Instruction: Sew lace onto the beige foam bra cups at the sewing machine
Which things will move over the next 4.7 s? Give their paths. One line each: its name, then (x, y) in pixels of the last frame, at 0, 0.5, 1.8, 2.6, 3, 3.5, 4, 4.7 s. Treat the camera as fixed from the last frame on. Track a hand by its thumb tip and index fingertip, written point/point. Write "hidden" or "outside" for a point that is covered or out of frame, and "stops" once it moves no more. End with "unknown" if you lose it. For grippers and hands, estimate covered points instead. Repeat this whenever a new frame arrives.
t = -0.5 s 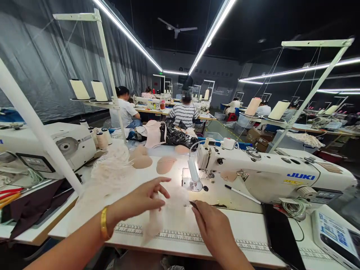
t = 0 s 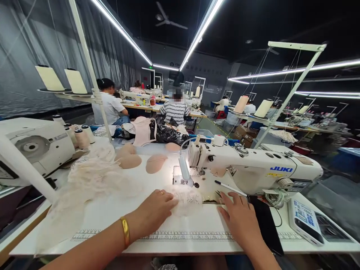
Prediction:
cream lace piece: (186, 201) (178, 205) (166, 215) (164, 216) (161, 223) (170, 191) (176, 193) (179, 194)
beige foam bra cup: (156, 164) (156, 164) (154, 166) (167, 193) (163, 204) (173, 182) (180, 189) (182, 196)
left hand: (168, 213)/(176, 213) (177, 196)/(170, 194) (149, 173)/(148, 167) (170, 191)/(167, 185) (166, 207)/(173, 177) (163, 180)/(159, 183) (169, 196)/(171, 200) (173, 193)/(175, 200)
right hand: (222, 205)/(220, 197) (188, 207)/(185, 204) (180, 192)/(181, 194) (189, 185)/(183, 189) (177, 202)/(177, 189) (187, 186)/(178, 180) (188, 193)/(180, 197) (192, 197)/(182, 199)

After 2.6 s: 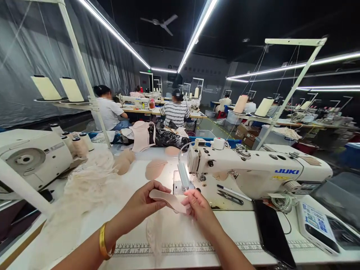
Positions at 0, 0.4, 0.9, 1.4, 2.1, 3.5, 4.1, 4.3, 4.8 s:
cream lace piece: (164, 227) (161, 237) (169, 201) (177, 200) (181, 201) (185, 200) (184, 200) (183, 199) (176, 203)
beige foam bra cup: (168, 200) (164, 213) (173, 189) (181, 194) (183, 200) (184, 192) (184, 191) (183, 190) (180, 197)
left hand: (169, 201)/(166, 194) (166, 219)/(172, 184) (162, 188)/(158, 193) (169, 203)/(172, 208) (173, 200)/(176, 208) (184, 193)/(181, 199) (185, 190)/(184, 194) (184, 189)/(182, 193) (176, 219)/(182, 209)
right hand: (189, 192)/(184, 196) (177, 212)/(177, 197) (187, 195)/(176, 190) (189, 200)/(181, 205) (194, 204)/(183, 206) (195, 197)/(188, 199) (198, 198)/(188, 197) (197, 197)/(189, 197) (181, 197)/(182, 189)

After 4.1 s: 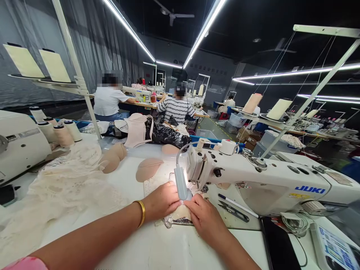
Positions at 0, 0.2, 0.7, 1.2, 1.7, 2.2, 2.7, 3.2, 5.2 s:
cream lace piece: (179, 211) (178, 210) (168, 218) (151, 256) (158, 263) (163, 260) (176, 251) (183, 233) (182, 211)
beige foam bra cup: (179, 198) (179, 197) (173, 210) (159, 258) (167, 268) (171, 264) (177, 252) (182, 220) (180, 203)
left hand: (180, 199)/(179, 204) (179, 197)/(177, 202) (166, 240)/(176, 228) (144, 227)/(148, 224) (151, 238)/(161, 227) (157, 237)/(168, 230) outside (172, 230)/(166, 231) unknown
right hand: (196, 210)/(183, 207) (194, 208)/(184, 207) (176, 211)/(177, 199) outside/(179, 235) (181, 258)/(185, 226) (184, 253)/(189, 223) (187, 255)/(191, 218) (194, 207)/(185, 213) (194, 215)/(186, 223)

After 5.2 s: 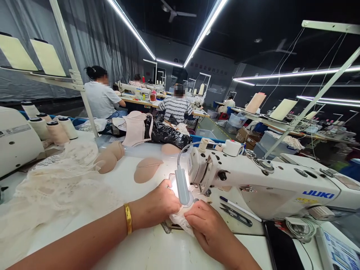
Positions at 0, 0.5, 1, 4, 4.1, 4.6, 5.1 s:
cream lace piece: (182, 215) (187, 209) (187, 204) (186, 212) (186, 212) (174, 192) (178, 186)
beige foam bra cup: (180, 207) (183, 204) (183, 200) (183, 208) (183, 208) (176, 191) (176, 180)
right hand: (195, 220)/(187, 229) (202, 208)/(193, 209) (204, 204)/(196, 201) (203, 200)/(199, 200) (203, 201)/(198, 200) (198, 214)/(188, 218) (196, 208)/(188, 209)

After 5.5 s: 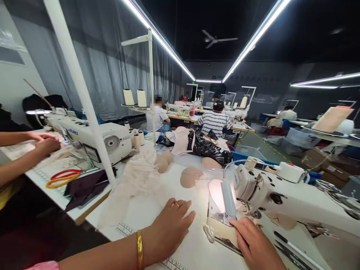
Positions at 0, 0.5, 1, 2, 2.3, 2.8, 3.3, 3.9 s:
cream lace piece: (165, 211) (192, 261) (200, 251) (193, 261) (192, 245) (194, 233) (196, 232) (201, 256)
beige foam bra cup: (191, 177) (191, 177) (191, 177) (191, 177) (191, 177) (190, 175) (192, 171) (203, 232)
left hand: (186, 227)/(193, 216) (183, 245)/(198, 260) (204, 255)/(206, 231) (194, 221)/(184, 236) (191, 211)/(188, 215) (196, 170)/(195, 165) (192, 159)/(193, 162) (211, 234)/(219, 217)
right hand: (239, 230)/(229, 222) (218, 252)/(206, 231) (213, 232)/(213, 240) (211, 259)/(201, 244) (212, 240)/(214, 250) (214, 221)/(216, 232) (218, 219)/(216, 229) (218, 239)/(216, 237)

